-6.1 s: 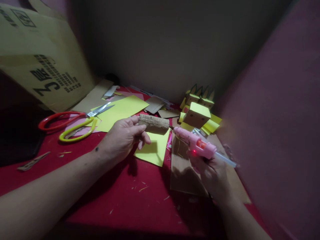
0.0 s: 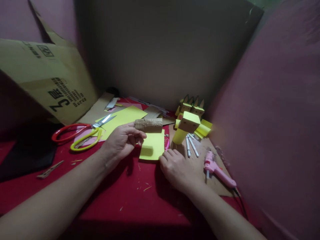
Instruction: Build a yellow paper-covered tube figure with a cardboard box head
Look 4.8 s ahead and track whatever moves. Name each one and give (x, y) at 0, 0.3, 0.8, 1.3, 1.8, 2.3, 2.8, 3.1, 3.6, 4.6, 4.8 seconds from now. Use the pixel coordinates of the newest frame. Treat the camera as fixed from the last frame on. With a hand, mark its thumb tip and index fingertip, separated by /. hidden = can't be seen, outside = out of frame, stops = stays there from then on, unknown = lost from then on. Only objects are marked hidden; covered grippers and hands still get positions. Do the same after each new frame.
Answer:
brown cardboard tube: (149, 125) (148, 120) (156, 125) (160, 126) (161, 127) (161, 127) (161, 129) stops
small yellow paper sheet: (152, 146) (163, 143) (159, 141) (162, 148) (162, 150) (159, 142) stops
left hand: (142, 133)/(144, 126) (142, 137)/(147, 121) (158, 142)/(158, 123) (161, 145)/(161, 126) (160, 148)/(160, 135) (155, 138)/(152, 117) (155, 139)/(150, 122) (155, 138)/(151, 124) (155, 138)/(151, 125) (156, 137)/(153, 130) (155, 136)/(152, 131)
right hand: (165, 160)/(163, 165) (183, 143)/(179, 148) (173, 138)/(167, 139) (176, 129)/(172, 130) (174, 128)/(173, 133) (173, 131)/(170, 131) (174, 132)/(169, 131) (176, 131)/(170, 130) (170, 137)/(168, 131) (167, 140)/(167, 131) (167, 140)/(167, 131)

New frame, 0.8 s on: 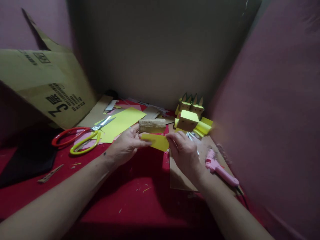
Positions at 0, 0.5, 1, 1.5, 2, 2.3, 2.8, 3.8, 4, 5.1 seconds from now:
brown cardboard tube: (152, 125) (156, 126) (157, 128) (157, 127) (158, 129) (159, 129) stops
small yellow paper sheet: (155, 141) (158, 148) (158, 151) (155, 142) (155, 144) (156, 143) (155, 143) stops
left hand: (155, 143)/(155, 123) (157, 146)/(157, 127) (157, 148)/(156, 136) (152, 139)/(148, 118) (152, 140)/(147, 123) (152, 139)/(148, 125) (152, 138)/(148, 126) (153, 138)/(150, 130) (152, 137)/(150, 131) (152, 134)/(149, 136)
right hand: (170, 138)/(165, 139) (173, 128)/(169, 130) (171, 128)/(170, 133) (171, 131)/(168, 131) (171, 132)/(166, 131) (173, 131)/(167, 130) (167, 136)/(165, 131) (164, 140)/(164, 131) (164, 140)/(164, 131) (165, 138)/(164, 134)

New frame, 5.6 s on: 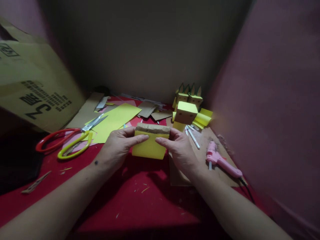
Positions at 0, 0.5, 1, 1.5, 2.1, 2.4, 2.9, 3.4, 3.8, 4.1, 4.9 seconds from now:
small yellow paper sheet: (150, 145) (152, 145) (149, 142) (149, 142) (151, 141) (151, 139) (151, 139) (154, 111) (151, 105) (153, 105) (154, 107)
left hand: (151, 136)/(151, 128) (153, 138)/(154, 128) (150, 134)/(152, 127) (150, 135)/(151, 128) (148, 131)/(152, 126) (147, 134)/(150, 123) (148, 134)/(149, 125) (145, 132)/(147, 128) (150, 135)/(151, 130) stops
right hand: (156, 138)/(155, 128) (157, 137)/(156, 130) (159, 134)/(155, 126) (155, 139)/(154, 127) (160, 136)/(157, 126) (160, 135)/(158, 131) (160, 135)/(155, 132) (159, 135)/(156, 129) (158, 137)/(156, 132) (160, 135)/(157, 129) (162, 134)/(158, 130)

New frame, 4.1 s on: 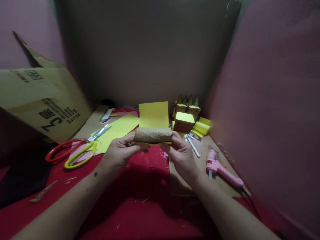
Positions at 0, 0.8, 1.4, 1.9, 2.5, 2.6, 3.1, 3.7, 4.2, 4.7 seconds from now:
brown cardboard tube: (154, 135) (155, 138) (154, 140) (153, 143) hidden hidden hidden hidden hidden hidden
small yellow paper sheet: (154, 117) (154, 119) (153, 129) (153, 134) (155, 148) (155, 149) (152, 147) (155, 145) (154, 145) (151, 152)
left hand: (150, 145)/(152, 140) (150, 146)/(154, 138) (151, 148)/(153, 139) (152, 149)/(153, 138) (152, 152)/(150, 142) (151, 152)/(150, 143) (148, 148)/(149, 143) (153, 153)/(152, 150) (138, 130)/(147, 130) (152, 144)/(155, 145)
right hand: (160, 144)/(157, 138) (161, 143)/(158, 140) (158, 148)/(158, 146) (159, 147)/(159, 150) (162, 148)/(162, 148) (162, 148)/(164, 149) (163, 141)/(159, 142) (160, 144)/(155, 142) (161, 142)/(156, 142) (157, 147)/(151, 149)

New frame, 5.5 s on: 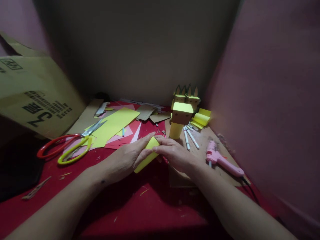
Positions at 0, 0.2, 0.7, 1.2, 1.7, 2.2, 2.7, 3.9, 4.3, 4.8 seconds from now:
brown cardboard tube: hidden hidden hidden (140, 144) (142, 146) (138, 145) hidden (150, 133) (155, 129) (154, 130)
small yellow paper sheet: (147, 155) (148, 156) (151, 146) (154, 143) (155, 144) (153, 143) (153, 138) (149, 138) (154, 128) (153, 122)
left hand: (152, 149)/(155, 133) (154, 150)/(156, 134) (138, 128)/(142, 127) (140, 143)/(146, 135) (141, 139)/(147, 141) (138, 137)/(143, 139) (143, 137)/(137, 134) (144, 139)/(144, 130) (147, 140)/(143, 137) (153, 142)/(152, 136)
right hand: (151, 149)/(150, 150) (150, 146)/(152, 151) (157, 137)/(158, 144) (160, 137)/(157, 135) (159, 137)/(156, 136) (159, 136)/(155, 136) (161, 131)/(157, 135) (156, 137)/(153, 135) (162, 133)/(159, 132) (155, 136)/(155, 131)

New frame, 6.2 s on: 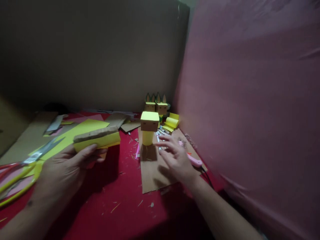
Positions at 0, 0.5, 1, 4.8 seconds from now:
pink hot glue gun: (192, 159) (187, 156) (143, 163) hidden
right hand: (161, 151)/(155, 144) (191, 162)/(186, 152) (138, 165)/(130, 159) unknown

